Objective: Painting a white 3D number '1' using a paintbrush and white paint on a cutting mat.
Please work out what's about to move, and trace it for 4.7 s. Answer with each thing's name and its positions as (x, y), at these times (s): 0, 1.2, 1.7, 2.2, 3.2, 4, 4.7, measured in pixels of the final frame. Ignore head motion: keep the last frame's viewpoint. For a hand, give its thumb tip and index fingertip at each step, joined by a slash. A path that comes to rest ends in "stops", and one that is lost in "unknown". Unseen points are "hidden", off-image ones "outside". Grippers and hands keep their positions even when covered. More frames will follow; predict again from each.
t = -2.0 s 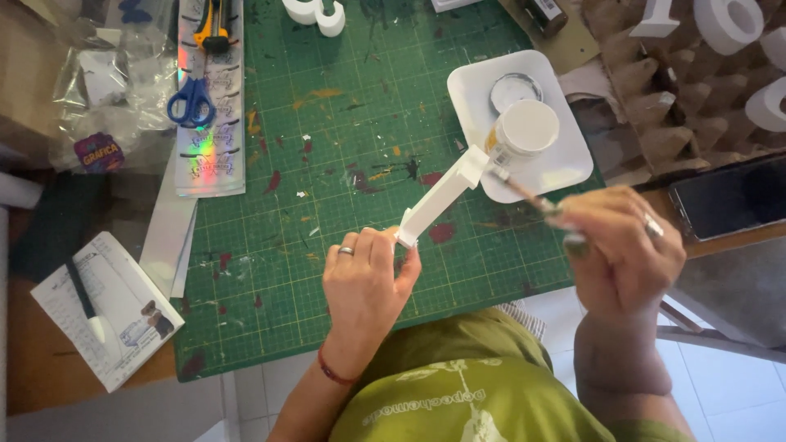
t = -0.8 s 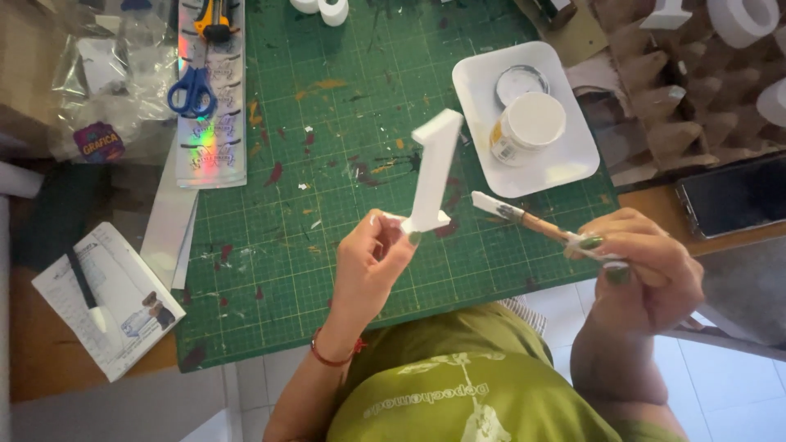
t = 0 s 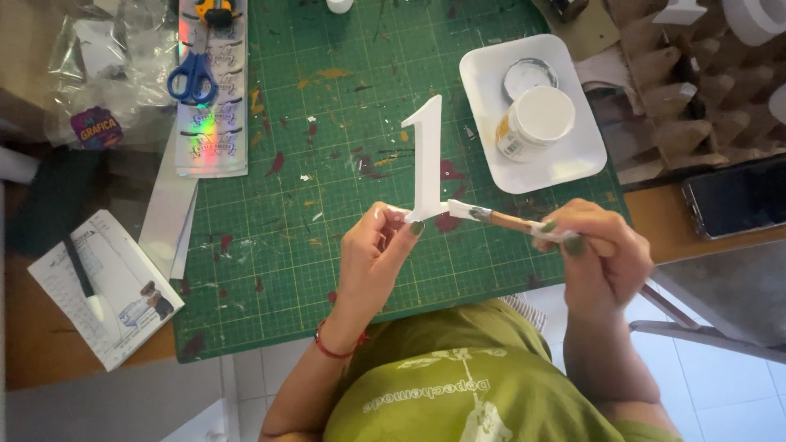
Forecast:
white 3D number 1: (427, 160) (414, 152) (401, 144) (408, 162) (413, 189) (382, 175) (411, 193)
wooden-handled paintbrush: (522, 226) (469, 234) (485, 243) (516, 223) (522, 194) (530, 169) (450, 183)
left hand: (419, 228)/(412, 238) (414, 220)/(404, 231) (400, 207)/(415, 215) (414, 221)/(438, 225) (420, 237)/(443, 246) (424, 235)/(420, 232) (445, 243)/(435, 245)
right hand: (565, 230)/(550, 237) (488, 256)/(475, 258) (524, 265)/(507, 264) (568, 252)/(553, 237) (586, 192)/(567, 189) (546, 193)/(547, 191) (456, 227)/(447, 206)

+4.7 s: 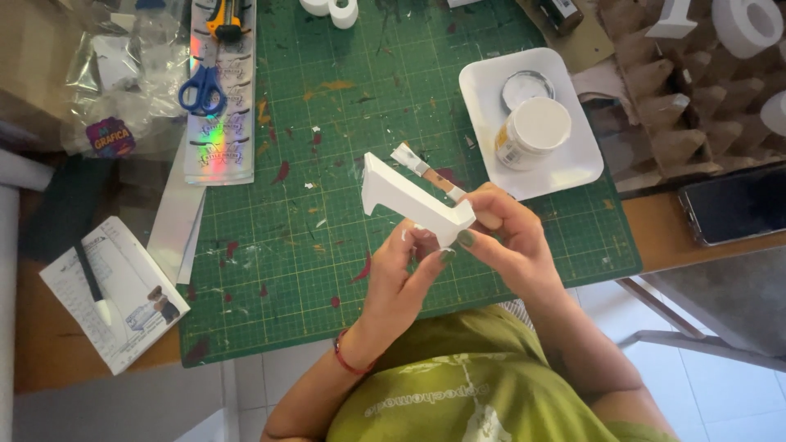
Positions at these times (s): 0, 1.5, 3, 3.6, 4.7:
white 3D number 1: (413, 200) (348, 174) (363, 180) (364, 181) (364, 170)
wooden-handled paintbrush: (451, 190) (456, 249) (483, 228) (489, 206) (407, 283)
left hand: (445, 249)/(436, 251) (365, 197)/(371, 212) (372, 208)/(381, 219) (377, 208)/(385, 215) (388, 207)/(369, 215)
right hand: (456, 233)/(447, 213) (485, 282)/(470, 272) (527, 223)/(528, 225) (534, 198)/(533, 196) (411, 331)/(428, 326)

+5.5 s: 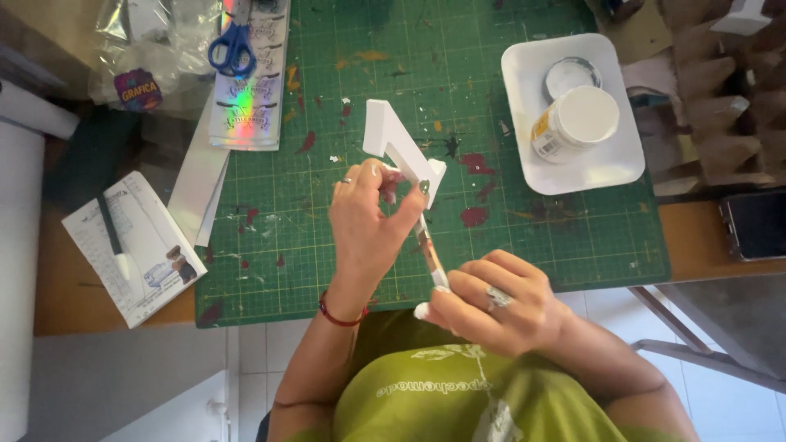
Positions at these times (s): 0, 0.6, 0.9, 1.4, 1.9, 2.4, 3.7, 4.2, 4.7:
white 3D number 1: (403, 147) (400, 147) (398, 146) (393, 146) (399, 151) (403, 153) (403, 157) (403, 156) (428, 188)
wooden-handled paintbrush: (432, 258) (431, 263) (436, 264) (485, 256) (505, 217) (502, 222) (508, 231) (528, 231) (525, 219)
left hand: (425, 192)/(399, 192) (422, 188)/(396, 196) (422, 185)/(395, 198) (413, 187)/(395, 196) (416, 192)/(402, 199) (420, 197)/(406, 203) (423, 198)/(410, 205) (421, 198)/(407, 205) (424, 212)/(396, 221)
right hand: (426, 308)/(441, 303) (426, 301)/(442, 304) (442, 302)/(448, 305) (501, 299)/(501, 300) (554, 225)/(541, 233) (552, 227)/(538, 231) (540, 269)/(536, 266) (564, 254)/(555, 256) (554, 247)/(546, 233)

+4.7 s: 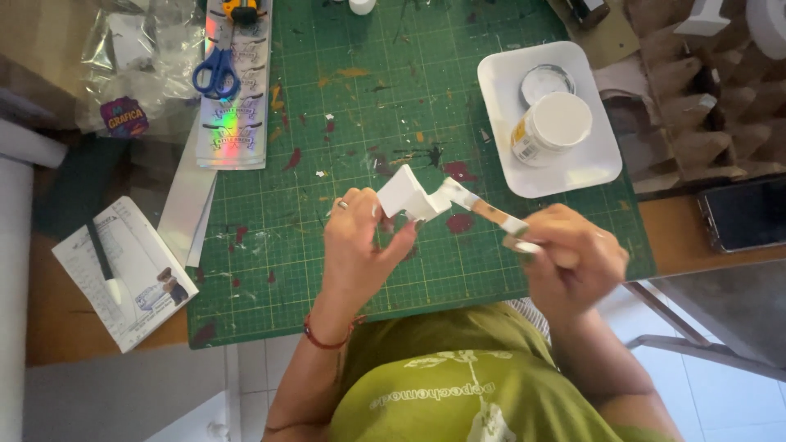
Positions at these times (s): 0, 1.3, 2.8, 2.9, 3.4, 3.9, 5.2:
white 3D number 1: (411, 196) (449, 222) (444, 215) (442, 211) (444, 213) (450, 219) (446, 211)
wooden-handled paintbrush: (504, 221) (520, 199) (552, 201) (526, 244) (502, 257) (509, 244) (563, 154)
left hand: (409, 220)/(383, 230) (431, 257)/(429, 255) (428, 249)/(417, 247) (429, 246)/(417, 244) (433, 250)/(421, 243) (436, 258)/(422, 253) (420, 237)/(404, 237)
right hand: (532, 247)/(525, 234) (564, 186)/(543, 198) (630, 197)/(592, 216) (580, 233)/(553, 255) (529, 259)/(512, 258) (537, 245)/(521, 247) (614, 121)/(603, 138)

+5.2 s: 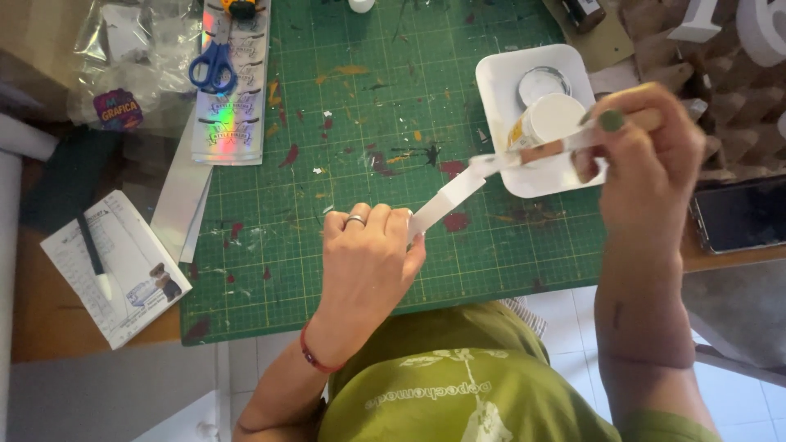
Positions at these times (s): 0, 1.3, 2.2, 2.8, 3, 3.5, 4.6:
white 3D number 1: (442, 203) (427, 201) (426, 198) (420, 194) (419, 192) (413, 186) (423, 188)
wooden-handled paintbrush: (559, 146) (486, 222) (519, 215) (494, 207) (502, 216) (488, 233) (496, 196)
left hand: (415, 229)/(400, 228) (415, 232)/(397, 226) (413, 221)/(395, 231) (407, 225)/(391, 222) (405, 225)/(390, 221) (407, 226)/(387, 212) (419, 228)/(401, 221)
right hand: (609, 113)/(598, 130) (515, 242)/(497, 245) (552, 230)/(544, 234) (516, 224)/(521, 218) (523, 245)/(524, 235) (503, 270)/(504, 255) (514, 228)/(511, 218)

